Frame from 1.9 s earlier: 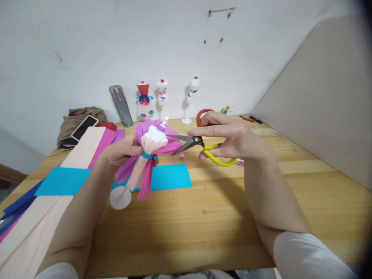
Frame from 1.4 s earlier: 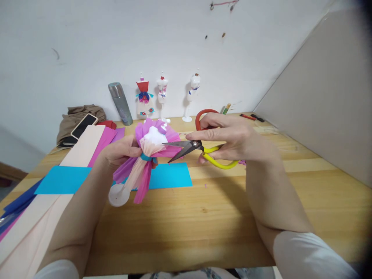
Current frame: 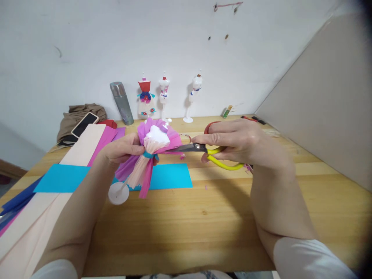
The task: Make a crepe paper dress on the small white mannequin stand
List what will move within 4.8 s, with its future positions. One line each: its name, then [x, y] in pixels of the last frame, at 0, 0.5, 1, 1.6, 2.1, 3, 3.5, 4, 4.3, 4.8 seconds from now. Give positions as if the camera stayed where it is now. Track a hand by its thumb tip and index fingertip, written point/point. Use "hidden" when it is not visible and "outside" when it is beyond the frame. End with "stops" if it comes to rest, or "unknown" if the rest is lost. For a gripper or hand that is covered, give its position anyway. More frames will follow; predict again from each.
white mannequin stand with pink and purple crepe paper dress: [148, 155] [150, 153] [150, 153] [150, 154] [151, 153] [152, 137] [135, 119] [130, 127] [126, 140] [151, 142]
scissors with red and yellow handles: [203, 148] [200, 146] [197, 147] [197, 148] [198, 149] [163, 204] [161, 201] [159, 213] [191, 238] [170, 197]
small pink crepe paper scrap: hidden hidden hidden hidden hidden [145, 204] [149, 199] [141, 215] [167, 254] [158, 206]
left hand: [145, 151]/[159, 150] [148, 149]/[160, 148] [149, 149]/[156, 151] [149, 150]/[160, 150] [149, 149]/[159, 150] [160, 139]/[156, 131] [141, 119]/[138, 113] [127, 117]/[136, 123] [119, 133]/[133, 136] [156, 141]/[157, 133]
right hand: [202, 149]/[192, 147] [198, 152]/[190, 143] [197, 150]/[188, 143] [200, 146]/[190, 143] [200, 146]/[190, 145] [175, 208]/[163, 204] [168, 202]/[153, 195] [173, 214]/[150, 210] [205, 229]/[180, 237] [187, 179]/[183, 184]

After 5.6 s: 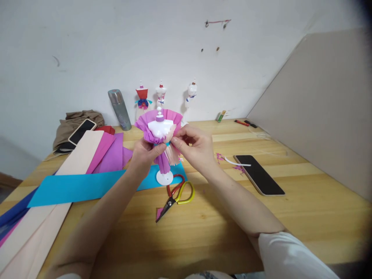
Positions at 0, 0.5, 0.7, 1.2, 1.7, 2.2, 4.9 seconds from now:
white mannequin stand with pink and purple crepe paper dress: [162, 144] [162, 144] [163, 145] [160, 143] [159, 144] [161, 148] [163, 164]
left hand: [168, 144]/[165, 137] [171, 143]/[168, 137] [170, 143]/[166, 138] [166, 141]/[164, 136] [165, 142]/[164, 137] [168, 150]/[166, 142] [156, 177]/[149, 170]
right hand: [171, 137]/[174, 142] [174, 138]/[176, 146] [173, 139]/[175, 149] [171, 141]/[170, 145] [168, 143]/[170, 148] [169, 145]/[173, 156] [178, 146]/[175, 149]

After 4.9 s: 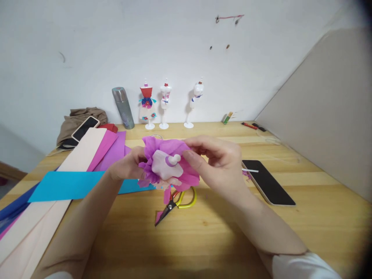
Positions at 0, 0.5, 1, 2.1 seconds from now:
white mannequin stand with pink and purple crepe paper dress: [164, 167] [165, 170] [172, 177] [173, 178]
left hand: [157, 180]/[150, 172] [159, 182]/[152, 177] [165, 190]/[159, 182] [164, 191]/[159, 186]
right hand: [181, 149]/[178, 152] [184, 166]/[169, 166] [187, 159]/[182, 166] [206, 146]/[197, 152]

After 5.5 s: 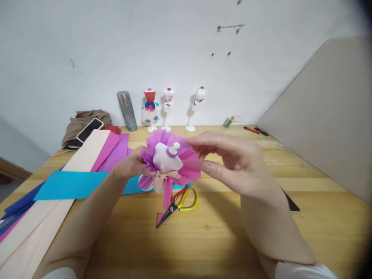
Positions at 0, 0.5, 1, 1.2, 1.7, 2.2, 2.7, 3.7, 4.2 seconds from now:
white mannequin stand with pink and purple crepe paper dress: [166, 163] [172, 170] [174, 172] [174, 173] [175, 176] [178, 181] [178, 180] [166, 166] [160, 160]
right hand: [193, 162]/[181, 146] [193, 162]/[187, 170] [187, 152]/[181, 147] [189, 152]/[181, 149] [189, 164]/[192, 175] [186, 160]/[175, 149] [197, 154]/[192, 160] [211, 149]/[204, 153] unknown

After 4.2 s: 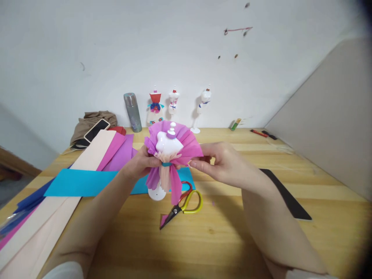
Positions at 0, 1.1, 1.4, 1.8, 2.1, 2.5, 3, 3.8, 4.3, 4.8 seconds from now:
white mannequin stand with pink and purple crepe paper dress: [166, 161] [174, 164] [175, 164] [166, 161] [164, 157] [167, 158] stops
left hand: [164, 164]/[171, 159] [171, 171]/[169, 165] [174, 169]/[173, 163] [163, 163]/[170, 158] [160, 155]/[169, 150] [164, 156]/[170, 149] [165, 156]/[169, 147] [168, 158]/[173, 151] [166, 157]/[171, 148] [167, 155]/[170, 146]

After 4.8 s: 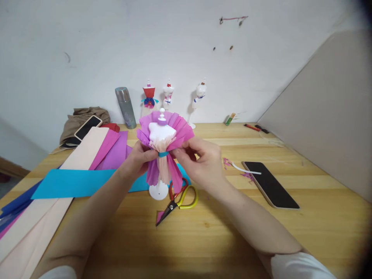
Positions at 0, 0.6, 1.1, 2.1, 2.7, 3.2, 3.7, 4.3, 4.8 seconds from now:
white mannequin stand with pink and purple crepe paper dress: [162, 154] [164, 152] [166, 153] [141, 163] [155, 199] [151, 193] [145, 186] [142, 186] [139, 185]
scissors with red and yellow handles: [174, 205] [174, 205] [174, 205] [174, 204] [177, 207] [210, 212] [198, 191] [193, 189] [232, 184]
small pink crepe paper scrap: [159, 215] [159, 215] [159, 215] [159, 215] [178, 213] [195, 212] [176, 177] stops
left hand: [160, 152]/[164, 142] [165, 153]/[167, 142] [167, 159]/[168, 150] [142, 156]/[145, 160] [154, 188]/[161, 198] [148, 185]/[155, 192] [146, 187]/[148, 184] unknown
right hand: [174, 149]/[175, 158] [182, 151]/[189, 165] [181, 153]/[188, 136] [183, 202]/[181, 207] [181, 204]/[179, 204] [208, 220]/[194, 204] [198, 212]/[182, 188] [190, 212]/[176, 189] [218, 197]/[206, 167]

